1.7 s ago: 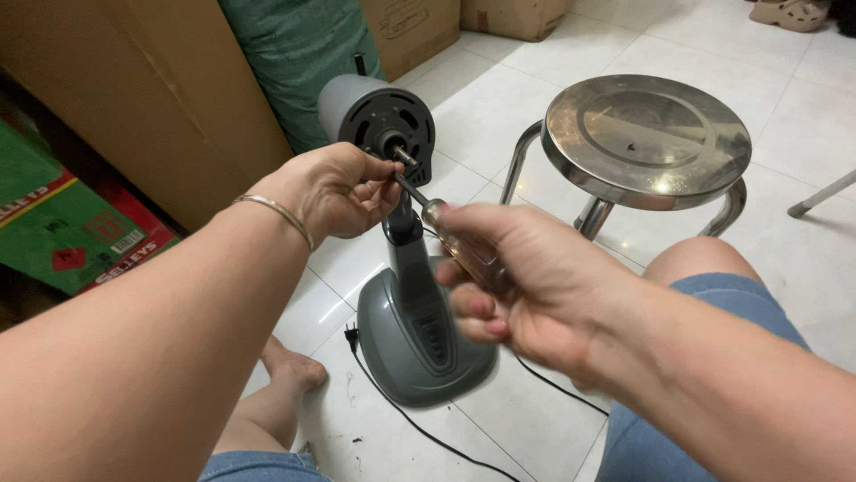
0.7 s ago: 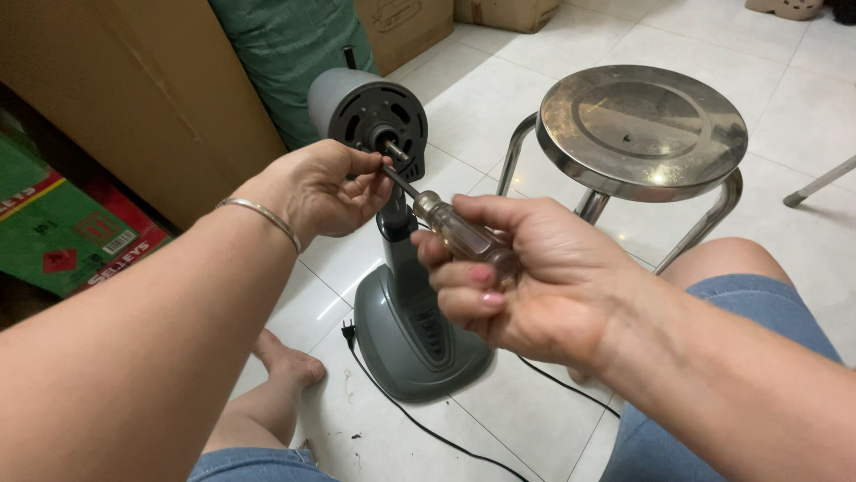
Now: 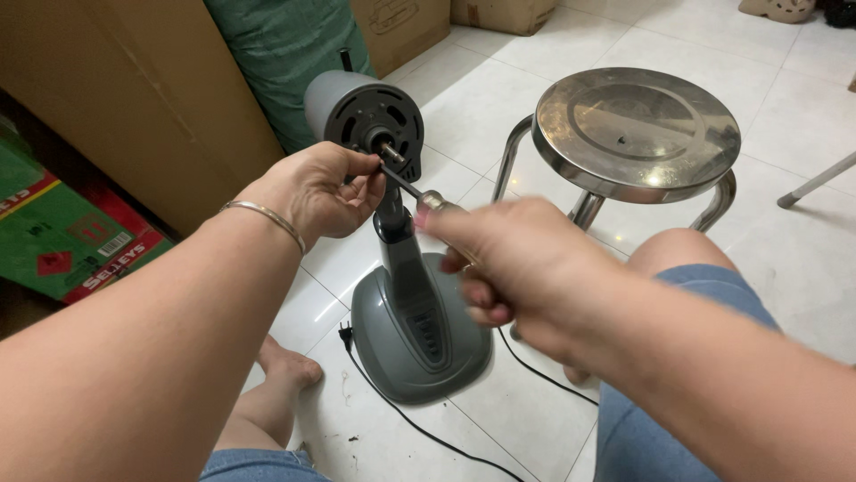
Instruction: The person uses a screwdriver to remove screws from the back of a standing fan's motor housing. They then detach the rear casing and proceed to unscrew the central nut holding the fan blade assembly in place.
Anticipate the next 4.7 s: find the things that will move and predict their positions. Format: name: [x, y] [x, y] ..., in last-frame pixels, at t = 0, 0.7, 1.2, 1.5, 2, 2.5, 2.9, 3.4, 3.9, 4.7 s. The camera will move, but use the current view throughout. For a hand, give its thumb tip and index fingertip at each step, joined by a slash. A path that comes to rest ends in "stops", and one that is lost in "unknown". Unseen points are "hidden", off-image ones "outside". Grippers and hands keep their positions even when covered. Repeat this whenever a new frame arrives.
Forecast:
small metal screw: [379, 163] [380, 163] [379, 169] [374, 168] [374, 162] [374, 164] [372, 166] [375, 170] [357, 153] [356, 153]
left hand: [372, 157]/[374, 171] [374, 156]/[378, 166] [373, 159]/[376, 166] [372, 158]/[371, 166] [368, 158]/[375, 163] [368, 156]/[375, 161] [368, 156]/[375, 162] [371, 160]/[376, 165] [333, 136]/[329, 147] [347, 125]/[362, 83]
right hand: [430, 217]/[447, 249] [445, 201]/[437, 224] [431, 226]/[446, 245] [450, 190]/[435, 232] [445, 185]/[430, 215] [450, 198]/[426, 226] [439, 201]/[432, 231] [418, 232]/[450, 217] [419, 210]/[435, 242] [409, 204]/[420, 251]

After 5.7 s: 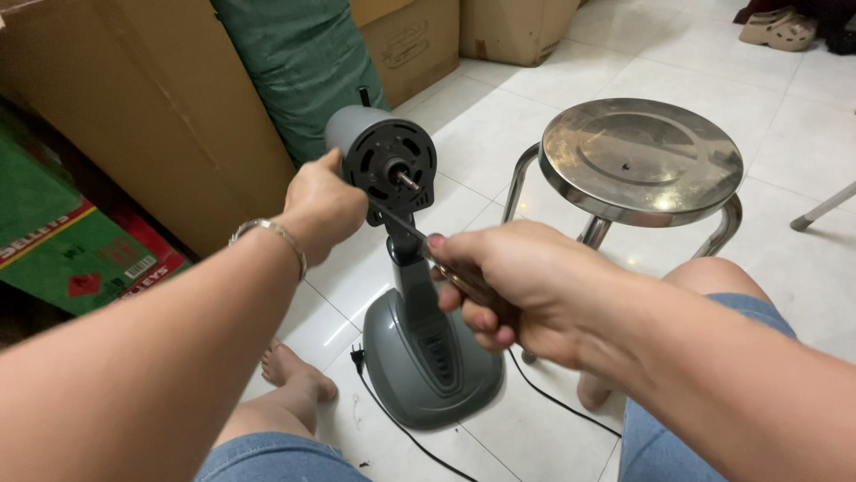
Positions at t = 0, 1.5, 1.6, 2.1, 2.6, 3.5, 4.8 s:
screwdriver with translucent brown handle: [433, 250] [579, 320] [579, 323] [604, 308] [568, 294] [563, 317] [570, 302]
small metal screw: [626, 166] hidden hidden hidden hidden [453, 207] [458, 198]
left hand: [352, 205]/[335, 153] [376, 344]/[324, 334] [399, 310]/[363, 299] [533, 193]/[525, 195] [431, 202]/[438, 207] [417, 207]/[426, 208] [420, 193]/[427, 198]
right hand: [435, 242]/[443, 278] [574, 330]/[571, 341] [572, 330]/[570, 344] [600, 316]/[583, 311] [583, 306]/[558, 291] [569, 329]/[559, 317] [565, 316]/[565, 304]

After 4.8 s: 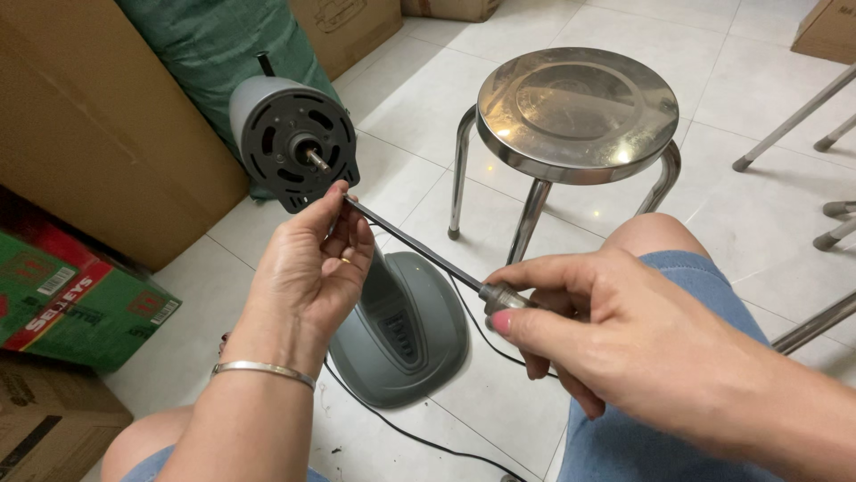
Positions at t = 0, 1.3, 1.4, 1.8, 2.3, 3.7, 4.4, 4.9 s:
screwdriver with translucent brown handle: [496, 296] [465, 245] [458, 237] [440, 224] [427, 218] [400, 187] [401, 204] [405, 199]
small metal screw: [344, 195] [353, 154] [348, 151] [338, 151] [331, 151] [329, 149] [324, 147] [321, 142]
left hand: [334, 186]/[344, 190] [349, 153]/[359, 154] [346, 153]/[352, 150] [348, 154]/[339, 145] [351, 162]/[333, 141] [350, 154]/[364, 147] [350, 159]/[363, 155] [352, 151]/[364, 147]
right hand: [487, 315]/[496, 295] [454, 258]/[454, 235] [448, 251]/[448, 228] [430, 238]/[437, 216] [419, 235]/[420, 213] [415, 183]/[394, 192] [415, 204]/[415, 228] [404, 221]/[423, 249]

